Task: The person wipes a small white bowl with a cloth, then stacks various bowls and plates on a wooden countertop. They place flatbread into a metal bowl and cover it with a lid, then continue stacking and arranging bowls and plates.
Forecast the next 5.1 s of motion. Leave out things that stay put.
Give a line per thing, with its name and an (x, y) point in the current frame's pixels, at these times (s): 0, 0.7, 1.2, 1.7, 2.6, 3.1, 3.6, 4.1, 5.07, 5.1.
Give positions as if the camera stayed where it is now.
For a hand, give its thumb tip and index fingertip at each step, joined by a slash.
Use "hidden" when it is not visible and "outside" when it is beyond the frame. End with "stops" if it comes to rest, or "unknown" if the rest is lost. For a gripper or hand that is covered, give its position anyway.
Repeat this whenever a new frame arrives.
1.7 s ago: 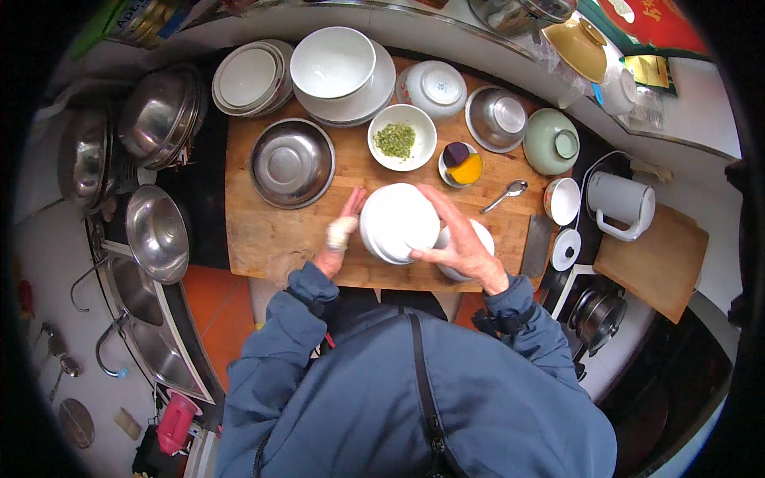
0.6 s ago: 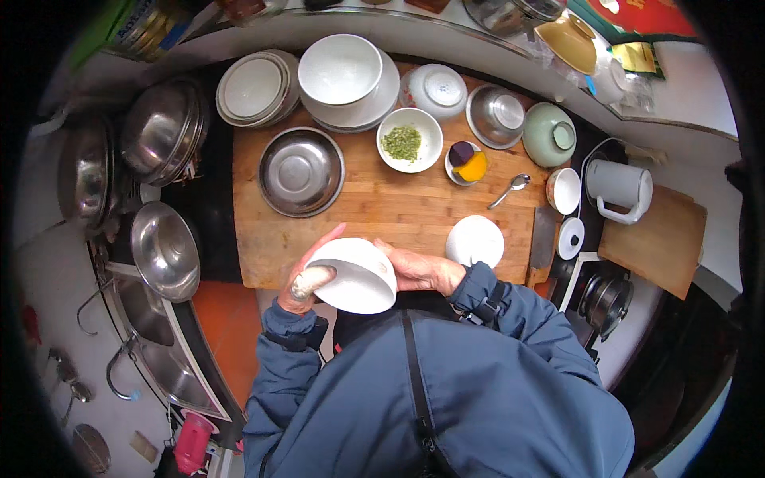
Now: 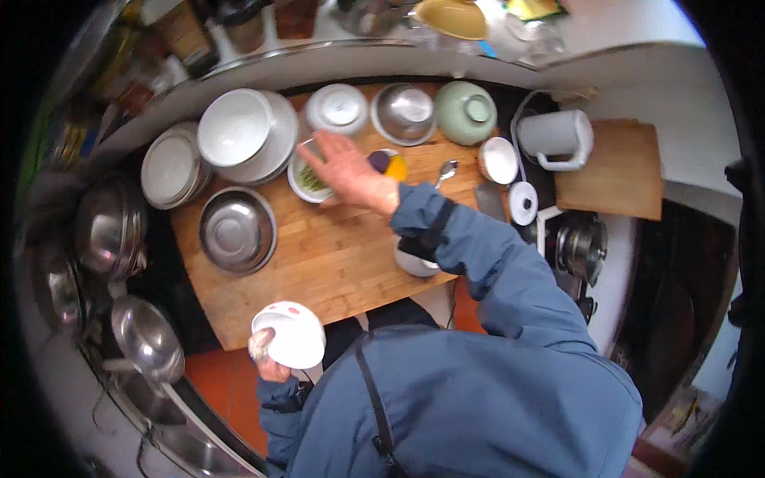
white bowl with red floral pattern: (289, 333) (291, 328) (340, 301) (385, 269) (403, 252) (355, 265) (346, 268) stops
white bowl of chopped greens: (311, 172) (330, 208) (526, 127) (511, 105) stops
left hand: (277, 337)/(274, 311) (276, 333)/(266, 310) (305, 304)/(301, 279) (333, 282)/(326, 260) (353, 258)/(348, 244) (325, 268)/(321, 259) (330, 277)/(315, 253) (330, 395)/(323, 378) (391, 434)/(386, 428) (395, 433)/(391, 427)
right hand: (326, 203)/(302, 147) (333, 246)/(306, 181) (492, 151)/(526, 107) (488, 116)/(519, 100) (520, 193)/(513, 192) (502, 214)/(496, 215) (475, 256)/(470, 256) (391, 315)/(389, 312) outside outside

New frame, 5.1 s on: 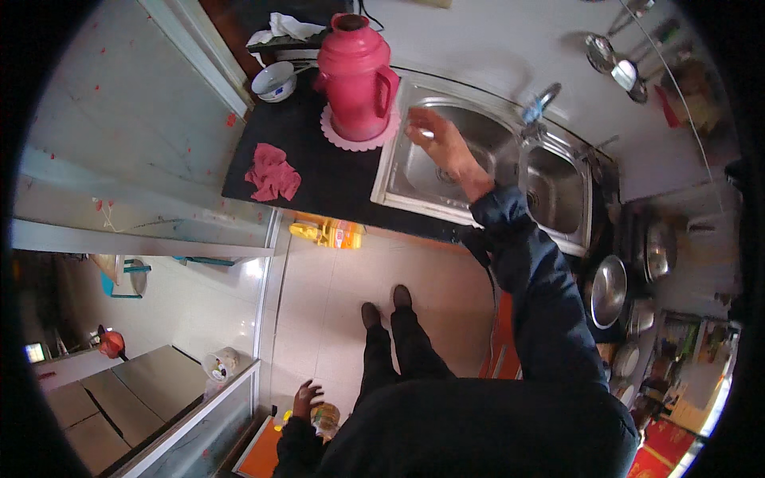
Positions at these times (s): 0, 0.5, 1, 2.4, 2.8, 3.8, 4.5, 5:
left hand: (312, 389)/(310, 379) (333, 415)/(335, 408) (335, 407)/(335, 400) (328, 359)/(327, 346) (438, 375)/(437, 358) (530, 379)/(548, 366) unknown
right hand: (405, 132)/(410, 116) (378, 76)/(376, 88) (384, 82)/(379, 87) (466, 420)/(466, 416) (485, 457)/(484, 453) outside outside outside

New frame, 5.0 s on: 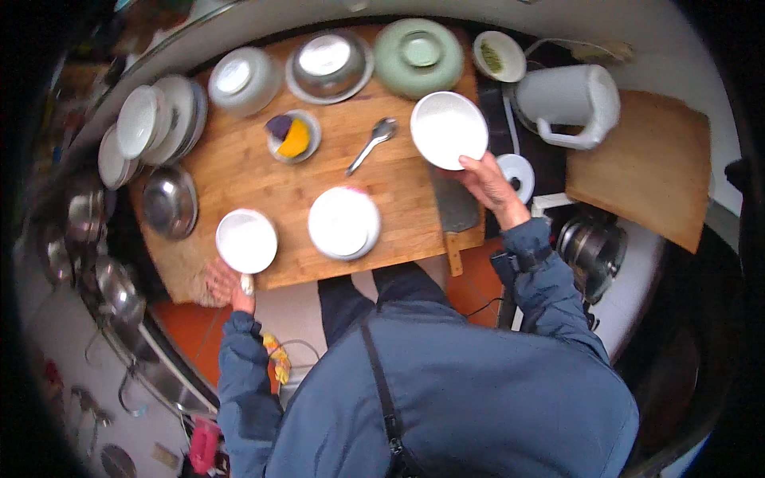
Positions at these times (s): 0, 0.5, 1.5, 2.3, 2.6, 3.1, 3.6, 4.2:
small white bowl with flowers and blue base mark: (449, 130) (350, 221) (333, 280) (498, 55) (497, 54) (477, 86) (389, 191) (381, 186)
left hand: (249, 269)/(217, 260) (236, 304)/(214, 269) (301, 288)/(287, 241) (324, 309)/(332, 296) (326, 304)/(334, 291) (317, 306)/(325, 296) (223, 283)/(196, 265) (241, 256)/(206, 242)
right hand: (462, 157)/(451, 134) (395, 237)/(380, 186) (359, 273)/(323, 228) (487, 59)/(520, 36) (487, 61)/(519, 37) (478, 108)/(495, 63) (416, 215)/(401, 161) (413, 210)/(400, 151)

